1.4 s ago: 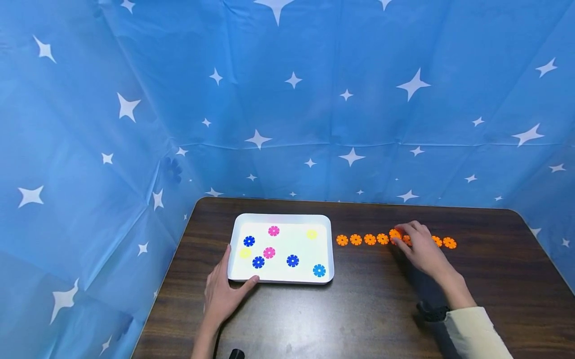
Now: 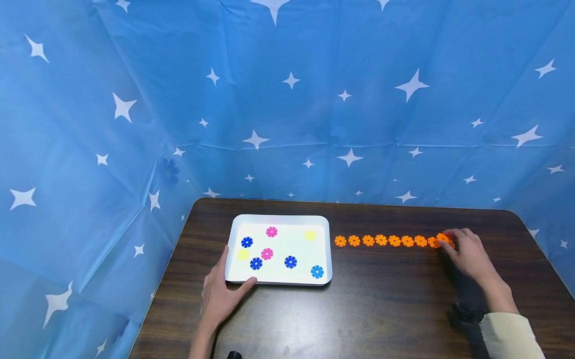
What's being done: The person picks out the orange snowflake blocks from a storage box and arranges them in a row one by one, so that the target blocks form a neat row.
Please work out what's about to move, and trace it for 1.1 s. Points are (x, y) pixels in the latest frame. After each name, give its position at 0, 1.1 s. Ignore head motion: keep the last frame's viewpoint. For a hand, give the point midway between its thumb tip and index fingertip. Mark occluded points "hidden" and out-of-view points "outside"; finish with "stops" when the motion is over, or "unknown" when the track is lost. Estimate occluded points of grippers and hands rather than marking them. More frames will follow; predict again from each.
orange snowflake block: (443, 238) (461, 244)
right hand: (424, 235) (444, 239)

